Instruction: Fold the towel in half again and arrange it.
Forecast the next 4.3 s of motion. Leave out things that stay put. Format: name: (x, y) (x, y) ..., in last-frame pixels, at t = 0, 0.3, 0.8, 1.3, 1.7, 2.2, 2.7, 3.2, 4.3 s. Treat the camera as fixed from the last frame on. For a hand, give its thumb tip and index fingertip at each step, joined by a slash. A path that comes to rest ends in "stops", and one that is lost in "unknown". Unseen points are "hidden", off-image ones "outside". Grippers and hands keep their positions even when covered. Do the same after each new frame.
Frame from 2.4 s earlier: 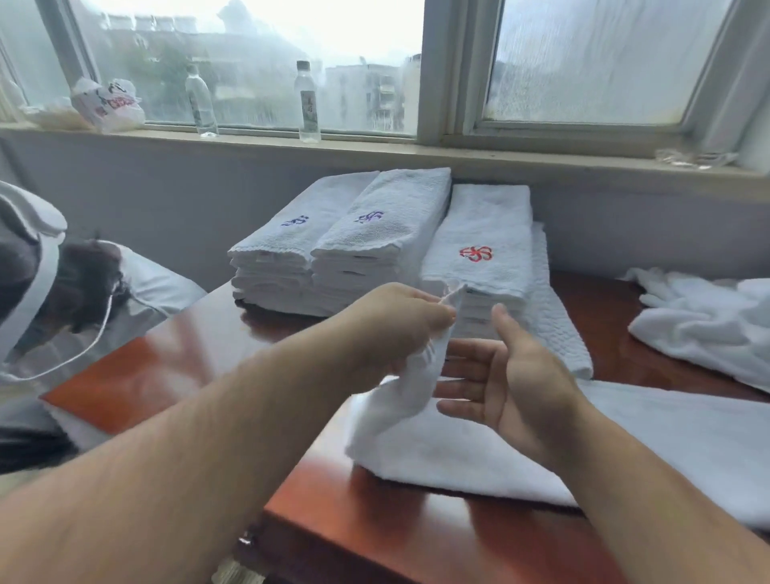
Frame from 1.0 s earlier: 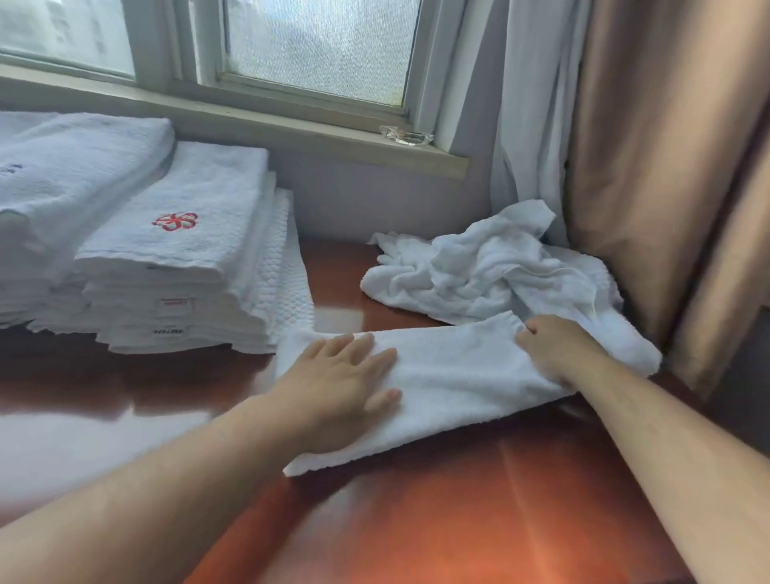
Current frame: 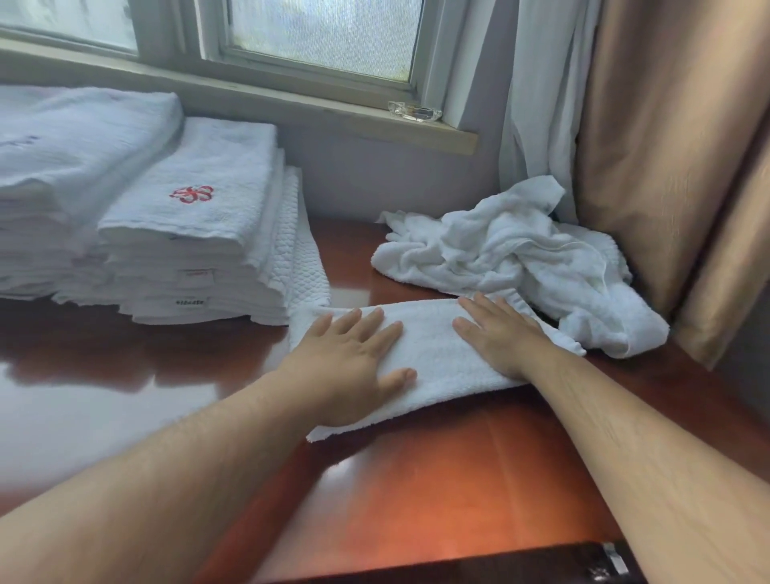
white towel with red flower logo: (427, 359) (395, 379) (223, 472) (196, 468) (182, 448) outside (48, 162) (218, 187) (220, 182)
left hand: (411, 369)/(400, 318) (363, 404)/(360, 344) outside/(108, 502) outside/(52, 532) outside unknown
right hand: (457, 319)/(460, 297) (424, 340)/(429, 313) (238, 400)/(261, 391) (206, 421)/(227, 424) outside/(51, 536) outside outside (258, 6)/(229, 34) (247, 139)/(248, 150)

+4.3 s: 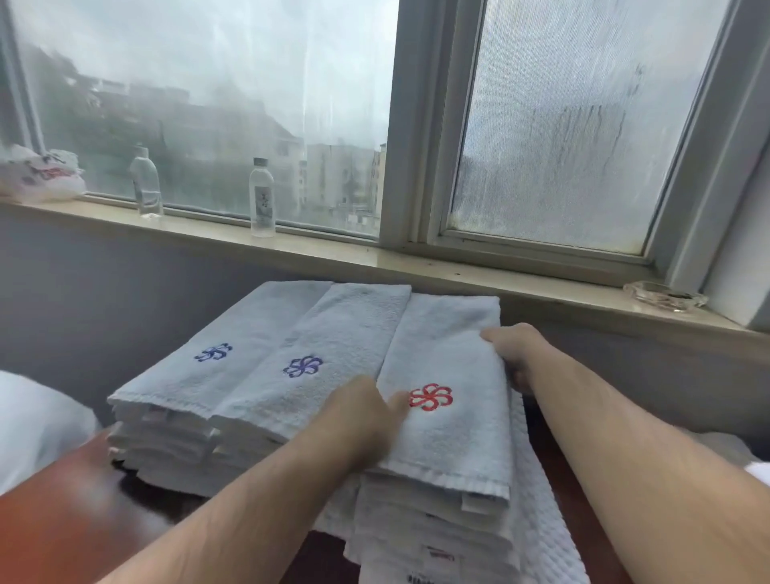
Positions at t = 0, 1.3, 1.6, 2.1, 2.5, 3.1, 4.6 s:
white towel with red flower logo: (443, 379) (459, 402) stops
left hand: (403, 387)/(380, 393) (571, 531)/(551, 460) outside/(727, 558) outside outside outside outside
right hand: (477, 339)/(474, 348) outside outside outside outside outside outside

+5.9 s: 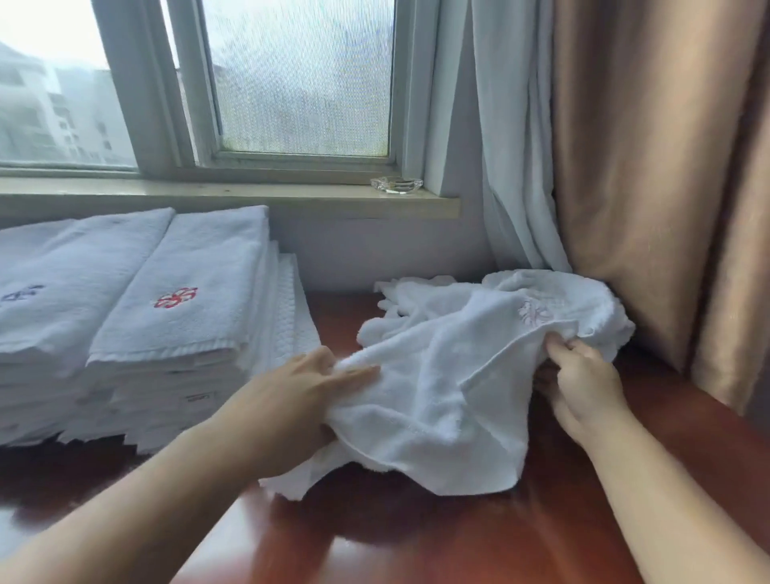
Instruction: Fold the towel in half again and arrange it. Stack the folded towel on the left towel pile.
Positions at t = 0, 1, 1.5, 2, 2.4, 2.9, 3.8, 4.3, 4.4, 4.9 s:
white towel with pale embroidered flower: (451, 385) (555, 471) (489, 481) (452, 460) (436, 473) (470, 496) (375, 537) (408, 519) (408, 528) (429, 532)
left hand: (350, 424)/(384, 358) (414, 550)/(384, 529) (331, 355)/(355, 367) (207, 440)/(260, 375) (223, 451)/(252, 396) (241, 413)/(251, 414) (108, 486)/(92, 435) (473, 517)/(462, 458) (482, 530)/(481, 466) (451, 498)/(444, 439)
right hand: (542, 336)/(523, 330) (492, 436)/(503, 379) (473, 418)/(447, 388) (392, 418)/(377, 403) outside/(348, 555) (397, 450)/(369, 438) (380, 471)/(336, 439) (628, 455)/(689, 465) (585, 446)/(584, 452) (583, 455)/(602, 457)

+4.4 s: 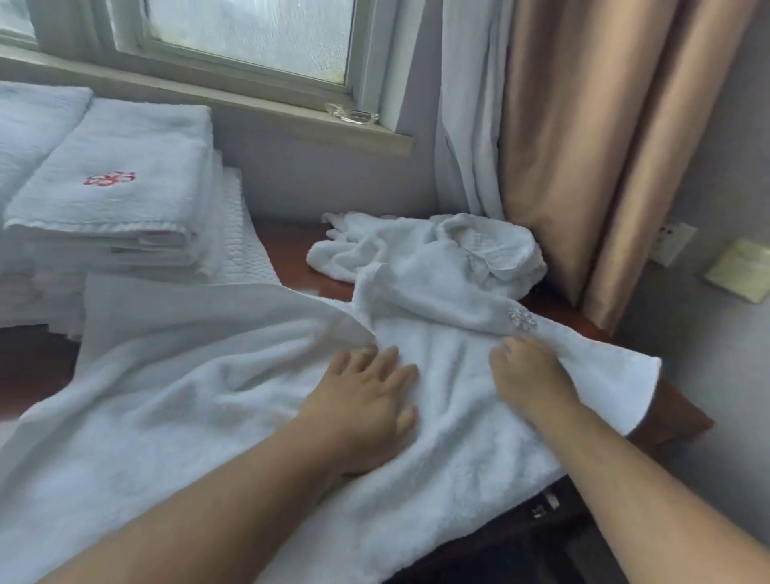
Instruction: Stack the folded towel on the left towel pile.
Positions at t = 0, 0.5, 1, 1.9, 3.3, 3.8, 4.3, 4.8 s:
white towel with pale embroidered flower: (349, 415) (368, 415) (369, 414) (373, 401) (400, 403) (401, 424) (388, 447) (400, 454)
left hand: (415, 403)/(416, 361) (391, 380)/(387, 340) (392, 363)/(398, 336) (381, 308)/(392, 292) (417, 308)/(405, 318) (410, 334)/(403, 326) (432, 373)/(413, 355) (447, 375)/(432, 364)
right hand: (499, 349)/(497, 357) (497, 353)/(510, 358) (489, 340)/(532, 345) (503, 292)/(522, 318) (530, 312)/(519, 317) (597, 330)/(582, 326) (638, 342)/(621, 349) (597, 337)/(584, 353)

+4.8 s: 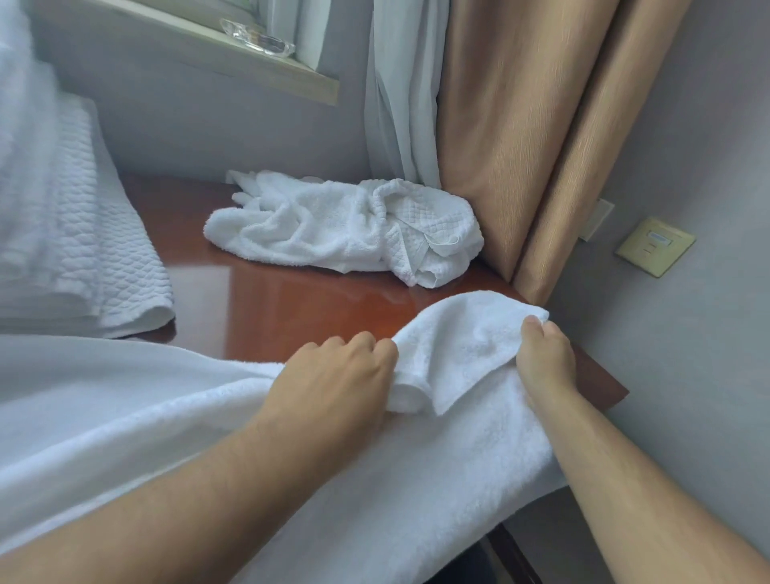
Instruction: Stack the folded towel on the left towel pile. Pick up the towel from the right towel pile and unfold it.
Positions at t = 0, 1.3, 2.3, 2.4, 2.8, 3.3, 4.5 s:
white towel with pale embroidered flower: (337, 470) (299, 489) (174, 543) (167, 542) (157, 550) (156, 540) (159, 533)
left hand: (392, 380)/(376, 370) (374, 447)/(384, 371) outside outside outside unknown
right hand: (537, 318)/(523, 333) (462, 327)/(455, 313) outside outside outside outside (58, 467)/(107, 388)

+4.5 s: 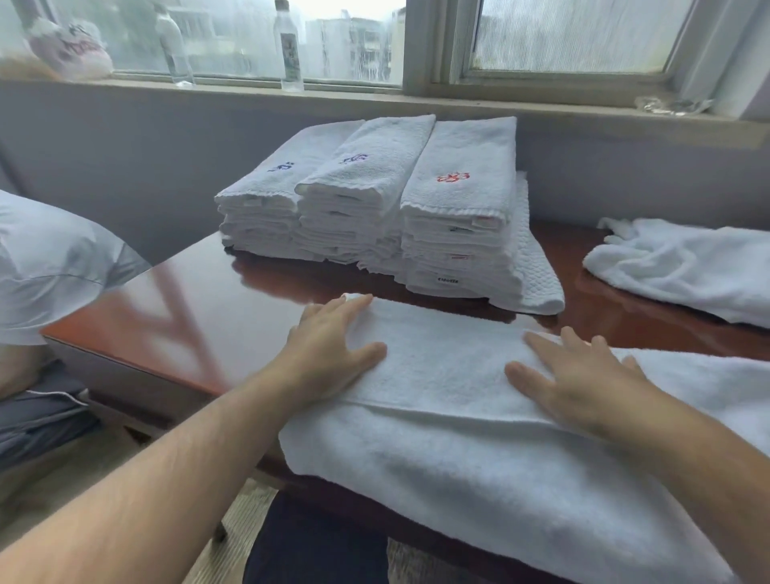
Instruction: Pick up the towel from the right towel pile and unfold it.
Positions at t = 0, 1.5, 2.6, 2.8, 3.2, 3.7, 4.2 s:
white towel with pale embroidered flower: (541, 434) (603, 427) (622, 439) (626, 435) (652, 444) (629, 389) (667, 399)
left hand: (383, 342)/(368, 290) (738, 445)/(741, 433) (741, 463)/(755, 459) outside outside outside outside/(733, 356)
right hand: (508, 363)/(519, 340) outside outside outside outside outside outside

